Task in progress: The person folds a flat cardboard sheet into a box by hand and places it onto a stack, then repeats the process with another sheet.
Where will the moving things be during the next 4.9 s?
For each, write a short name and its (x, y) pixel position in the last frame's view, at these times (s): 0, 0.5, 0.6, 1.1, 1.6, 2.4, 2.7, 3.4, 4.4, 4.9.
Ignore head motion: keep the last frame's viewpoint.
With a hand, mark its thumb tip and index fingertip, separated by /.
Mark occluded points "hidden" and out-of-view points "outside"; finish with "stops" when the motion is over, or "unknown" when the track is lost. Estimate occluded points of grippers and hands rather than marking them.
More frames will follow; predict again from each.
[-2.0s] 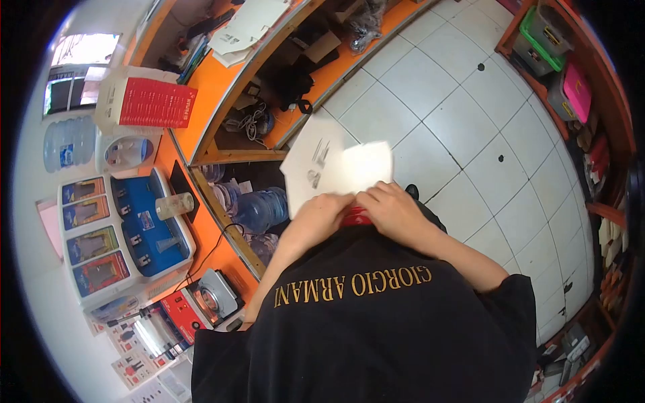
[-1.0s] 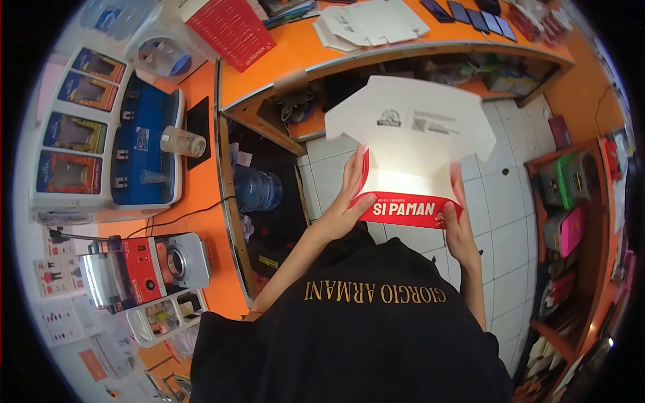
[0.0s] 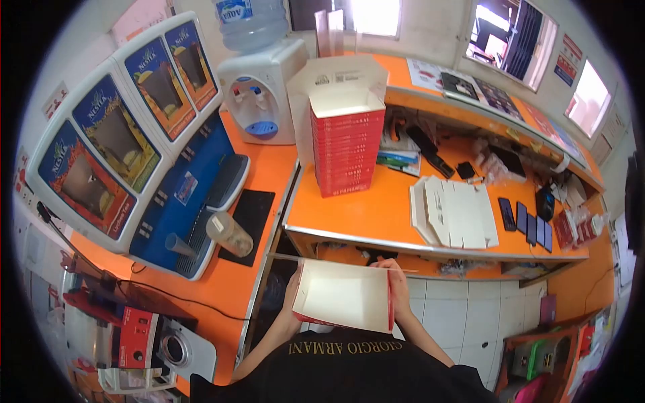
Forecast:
red and white cardboard food box: (345, 290) (349, 90) (349, 85) (348, 75) (338, 84) (341, 91) (339, 94) (348, 91) stops
red and white cardboard food box: (459, 213) (459, 213) (459, 213) (459, 213) (459, 213) (459, 213) (459, 213) (459, 213) (462, 209) (417, 191)
left hand: (297, 259)/(317, 261) (297, 83)/(313, 83) (295, 77)/(303, 80) (330, 96)/(322, 102) (312, 104)/(304, 93) (313, 107)/(305, 87) (310, 117)/(304, 94) (320, 105)/(307, 88) (452, 167)/(456, 177) (472, 191)/(474, 190)
right hand: (391, 262)/(378, 267) (392, 64)/(375, 72) (389, 60)/(372, 68) (380, 59)/(372, 65) (370, 80)/(365, 83) (374, 88)/(372, 85) (375, 90)/(368, 83) (412, 112)/(415, 109) (464, 211)/(465, 207) (491, 195)/(503, 184)

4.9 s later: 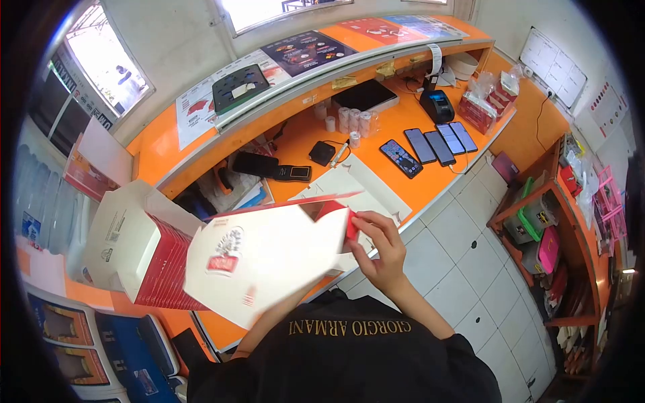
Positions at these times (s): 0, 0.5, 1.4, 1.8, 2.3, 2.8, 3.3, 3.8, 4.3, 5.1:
red and white cardboard food box: (277, 252) (304, 206) (344, 225) (340, 247) (342, 240) (360, 229) (320, 237) (306, 225) (311, 231) (337, 266)
left hand: (327, 230)/(330, 220) (341, 237)/(339, 215) (329, 258)/(336, 241) (323, 260)/(330, 246) (328, 247)/(331, 220) (318, 240)/(325, 232) (313, 228)/(320, 220) (299, 231)/(308, 218) (327, 251)/(329, 240) (335, 272)/(347, 252)
right hand: (347, 241)/(355, 218) (346, 233)/(347, 222) (360, 222)/(358, 207) (343, 256)/(338, 242) (345, 261)/(349, 236) (402, 211)/(412, 206) (328, 271)/(336, 247) (331, 254)/(333, 238) (335, 249)/(337, 238) (367, 268)/(373, 238)

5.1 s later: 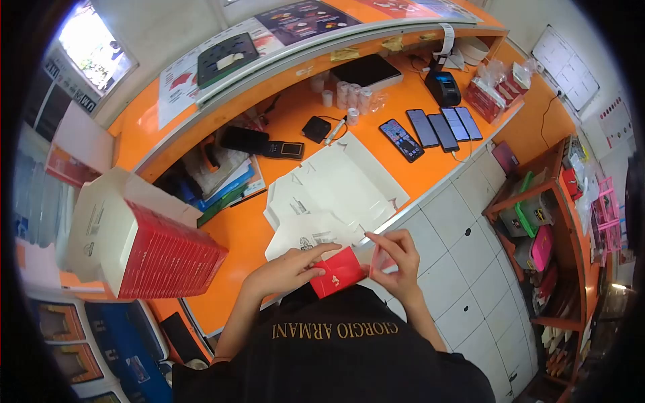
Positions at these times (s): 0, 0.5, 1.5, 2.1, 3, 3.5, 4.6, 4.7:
red and white cardboard food box: (328, 257) (361, 250) (397, 219) (332, 232) (158, 366) (74, 271) (84, 269) (84, 268)
left hand: (324, 268)/(338, 246) (360, 272)/(370, 260) (380, 266)/(359, 202) (297, 285)/(261, 201) (140, 342)/(145, 333) (71, 256)/(84, 256) (111, 277)/(103, 264) (105, 280)/(99, 266)
right hand: (360, 266)/(368, 234) (387, 271)/(388, 249) (362, 258)/(371, 249) (371, 276)/(398, 201) (175, 276)/(177, 285) (83, 203)/(91, 184) (95, 212)/(92, 197) (101, 213)/(100, 198)

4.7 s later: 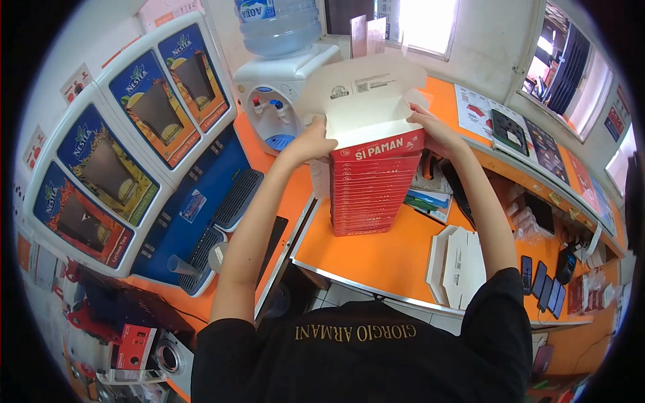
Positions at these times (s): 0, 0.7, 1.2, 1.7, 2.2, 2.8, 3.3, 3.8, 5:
red and white cardboard food box: (371, 116) (380, 122) (380, 126) (400, 128) (518, 203) stops
red and white cardboard food box: (462, 266) (462, 266) (462, 266) (462, 266) (462, 266) (465, 265) (472, 269) (479, 271) (523, 305)
left hand: (336, 140)/(328, 125) (329, 138)/(330, 118) (325, 142)/(323, 123) (324, 151)/(321, 127) (356, 231)/(350, 212) (477, 292)/(485, 281) (454, 310)/(457, 295) (454, 302)/(459, 290) (516, 255)/(518, 252)
right hand: (408, 115)/(400, 104) (414, 120)/(407, 111) (410, 130)/(407, 117) (414, 123)/(413, 124) (492, 263)/(516, 255) (502, 253)/(508, 247) (503, 257)/(511, 251) (501, 269)/(511, 269) (503, 294)/(517, 284)

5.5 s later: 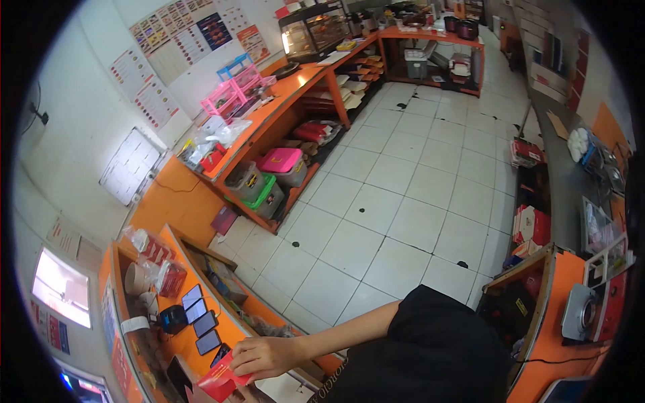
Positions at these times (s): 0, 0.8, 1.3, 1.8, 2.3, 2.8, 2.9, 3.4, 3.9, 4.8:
red and white cardboard food box: (227, 378) (292, 353) (303, 369) (306, 367) (268, 336) (273, 348) (274, 348) (242, 370) (233, 373) (244, 367)
left hand: (243, 379)/(227, 375) (301, 394)/(292, 371) (310, 385)/(316, 373) (306, 384)/(316, 375) (263, 380)/(243, 367) (253, 369)/(261, 358) (253, 370)/(263, 356) (251, 366)/(242, 355) (228, 379)/(229, 358) (268, 376)/(260, 364)
right hand: (253, 380)/(239, 371) (276, 356)/(258, 346) (313, 378)/(302, 372) (316, 378)/(304, 365) (287, 288)/(295, 283) (295, 384)/(274, 382) (293, 387)/(276, 385) (266, 376)/(247, 356) (254, 368)/(236, 356) (261, 364)/(248, 354)

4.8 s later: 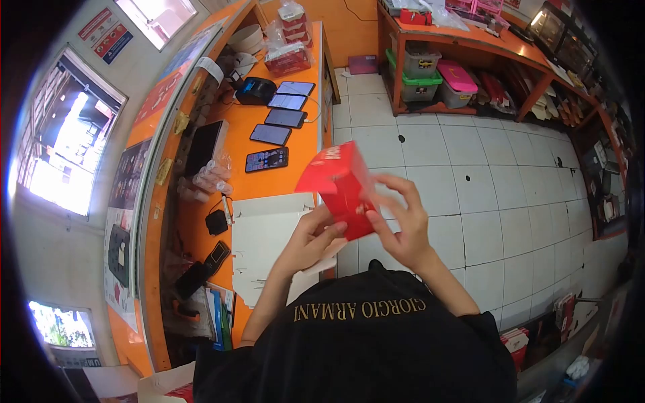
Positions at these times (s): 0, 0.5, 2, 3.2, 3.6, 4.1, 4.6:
red and white cardboard food box: (338, 196) (337, 222) (247, 365) outside outside outside outside
left hand: (341, 225)/(348, 207) (327, 230)/(331, 221) (306, 381)/(266, 400) outside outside outside outside
right hand: (367, 213)/(368, 191) (375, 221)/(380, 215) (290, 346)/(222, 308) outside outside/(155, 399) outside (154, 393)/(154, 392)

